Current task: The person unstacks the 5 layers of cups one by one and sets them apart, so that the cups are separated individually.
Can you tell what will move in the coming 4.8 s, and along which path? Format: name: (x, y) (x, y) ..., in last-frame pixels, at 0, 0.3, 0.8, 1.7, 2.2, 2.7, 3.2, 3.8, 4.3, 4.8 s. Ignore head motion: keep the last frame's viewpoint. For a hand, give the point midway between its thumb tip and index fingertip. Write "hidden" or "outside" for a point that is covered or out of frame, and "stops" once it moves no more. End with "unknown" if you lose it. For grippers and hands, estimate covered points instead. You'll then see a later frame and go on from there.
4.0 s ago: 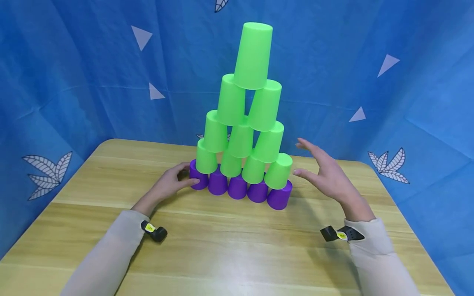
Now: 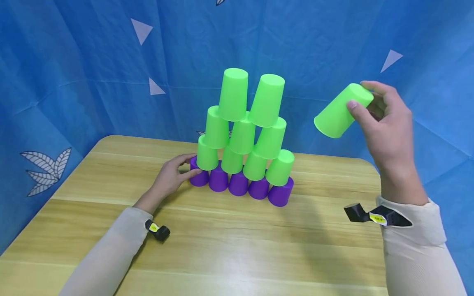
green plastic cup: (341, 111) (337, 131) (324, 153) (303, 161) stops
right hand: (356, 93) (348, 116) (331, 141) (307, 152) (305, 151) (305, 151) (305, 151) (308, 135) (309, 111) (293, 92)

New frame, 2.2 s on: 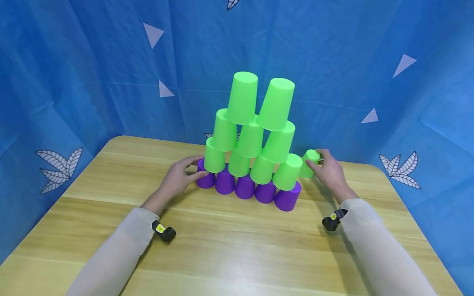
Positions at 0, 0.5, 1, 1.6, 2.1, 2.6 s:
right hand: (313, 155) (313, 155) (313, 155) (316, 139) (318, 115) (303, 96)

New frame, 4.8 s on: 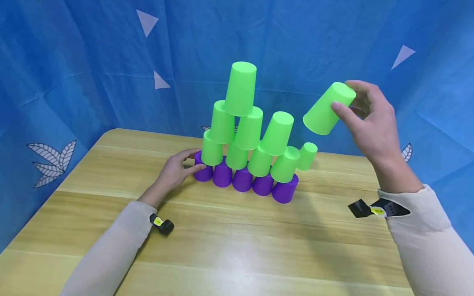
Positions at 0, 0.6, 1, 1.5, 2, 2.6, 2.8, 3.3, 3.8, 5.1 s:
green plastic cup: (328, 109) (333, 136) (332, 146) (330, 158) (329, 162) (324, 162) stops
right hand: (339, 96) (342, 124) (340, 134) (337, 146) (335, 151) (331, 153) (330, 153) (331, 154) (332, 150) (312, 108)

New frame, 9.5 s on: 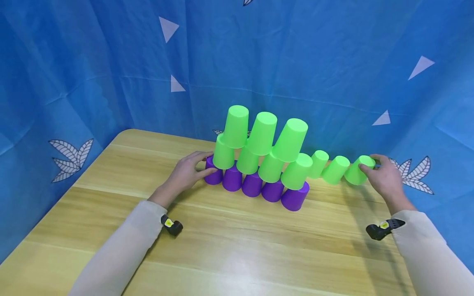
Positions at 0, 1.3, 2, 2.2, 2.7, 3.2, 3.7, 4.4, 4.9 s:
green plastic cup: (290, 140) (290, 140) (290, 140) (290, 140) (290, 140) (290, 140) (289, 140) (317, 135) (359, 137)
right hand: (367, 159) (364, 164) (357, 144) (346, 138) (321, 136) (304, 128) (295, 126) (324, 120) (369, 122)

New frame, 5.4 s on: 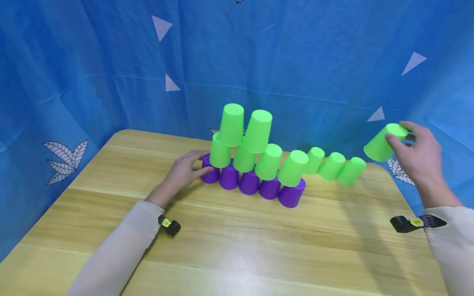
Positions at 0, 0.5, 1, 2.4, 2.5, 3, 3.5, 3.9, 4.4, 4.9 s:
green plastic cup: (384, 143) (394, 159) (381, 171) (372, 178) stops
right hand: (394, 128) (403, 146) (389, 159) (387, 158) (386, 154) (355, 135) (317, 129) (287, 125) (264, 118) (265, 115)

